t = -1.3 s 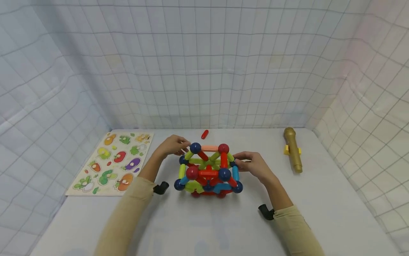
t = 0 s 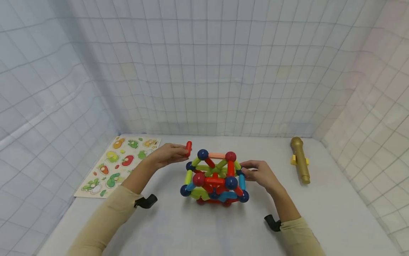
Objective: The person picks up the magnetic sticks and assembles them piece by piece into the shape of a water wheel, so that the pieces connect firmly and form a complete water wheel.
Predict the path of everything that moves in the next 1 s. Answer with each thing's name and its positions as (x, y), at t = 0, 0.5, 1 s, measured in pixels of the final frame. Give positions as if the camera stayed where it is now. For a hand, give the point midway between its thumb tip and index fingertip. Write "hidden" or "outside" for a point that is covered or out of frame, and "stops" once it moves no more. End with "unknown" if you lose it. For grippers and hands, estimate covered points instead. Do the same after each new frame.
short red magnetic stick: (189, 149) (198, 165) (200, 166)
left hand: (184, 152) (191, 166) (195, 165)

